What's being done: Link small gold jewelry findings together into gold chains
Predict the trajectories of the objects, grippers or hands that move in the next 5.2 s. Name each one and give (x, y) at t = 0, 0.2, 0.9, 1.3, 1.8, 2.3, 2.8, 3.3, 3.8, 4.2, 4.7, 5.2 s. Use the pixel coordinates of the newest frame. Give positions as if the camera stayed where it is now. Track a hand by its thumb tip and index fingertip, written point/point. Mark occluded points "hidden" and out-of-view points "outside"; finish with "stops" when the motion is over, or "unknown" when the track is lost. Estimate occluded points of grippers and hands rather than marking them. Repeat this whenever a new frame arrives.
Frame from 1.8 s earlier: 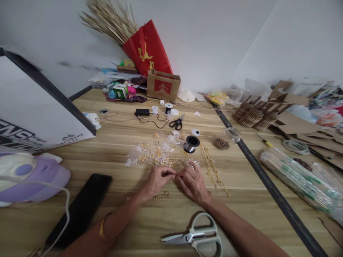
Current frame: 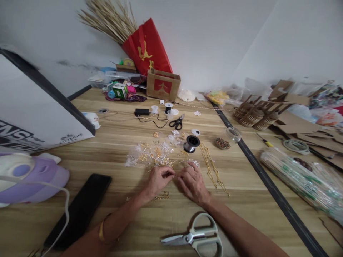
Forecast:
thin strand with small gold findings: (176, 175) (176, 175) (176, 175) (176, 175) (177, 174) (185, 165) (193, 160) (195, 158) (194, 158) (194, 159) (186, 169) (185, 171)
left hand: (172, 176)/(175, 176) (172, 176)/(176, 176) (172, 177)/(177, 178) (172, 177)/(177, 178) (173, 176)/(176, 175) (185, 198)/(193, 184) (192, 203)/(196, 186) (198, 206)/(199, 185) (192, 186)/(196, 187) (187, 184)/(190, 190) (176, 172)/(173, 170) (161, 179)/(166, 171)
right hand: (180, 179)/(176, 179) (180, 178)/(176, 179) (178, 179)/(176, 179) (178, 179)/(175, 179) (180, 176)/(178, 177) (186, 167)/(186, 169) (195, 159)/(194, 163) (198, 158)/(196, 162) (197, 158)/(196, 162) (197, 158)/(196, 162) (188, 171)/(187, 174) (186, 172)/(185, 174)

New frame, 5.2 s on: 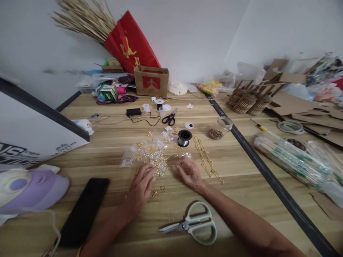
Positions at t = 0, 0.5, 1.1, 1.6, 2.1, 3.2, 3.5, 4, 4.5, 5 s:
thin strand with small gold findings: (176, 166) (176, 165) (175, 165) (175, 164) (175, 164) (175, 165) (175, 165) (175, 165) (175, 170) (172, 175)
tiny gold finding: hidden hidden hidden hidden hidden (126, 168) (126, 167) (129, 162) (158, 166) (166, 166)
left hand: (153, 176)/(159, 168) (132, 168)/(136, 168) (129, 171)/(132, 173) (127, 174)/(132, 170) (129, 172)/(131, 176) (122, 171)/(125, 173) (123, 169)/(125, 172) (131, 164)/(129, 167) (162, 165)/(158, 168) (168, 165)/(163, 170)
right hand: (177, 166)/(177, 169) (177, 166)/(177, 169) (176, 166)/(176, 169) (176, 167)/(176, 169) (177, 166)/(177, 169) (177, 166)/(177, 169) (177, 166)/(177, 169) (177, 167)/(177, 169) (177, 169)/(176, 173) (175, 175)/(174, 177)

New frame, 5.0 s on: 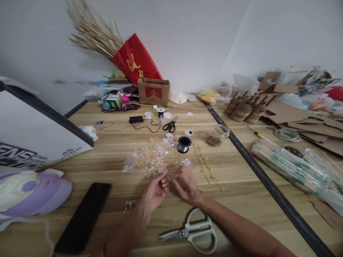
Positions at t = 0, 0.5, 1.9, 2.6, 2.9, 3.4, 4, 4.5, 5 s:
left hand: (168, 171)/(164, 176) (169, 174)/(166, 177) (170, 176)/(168, 180) stops

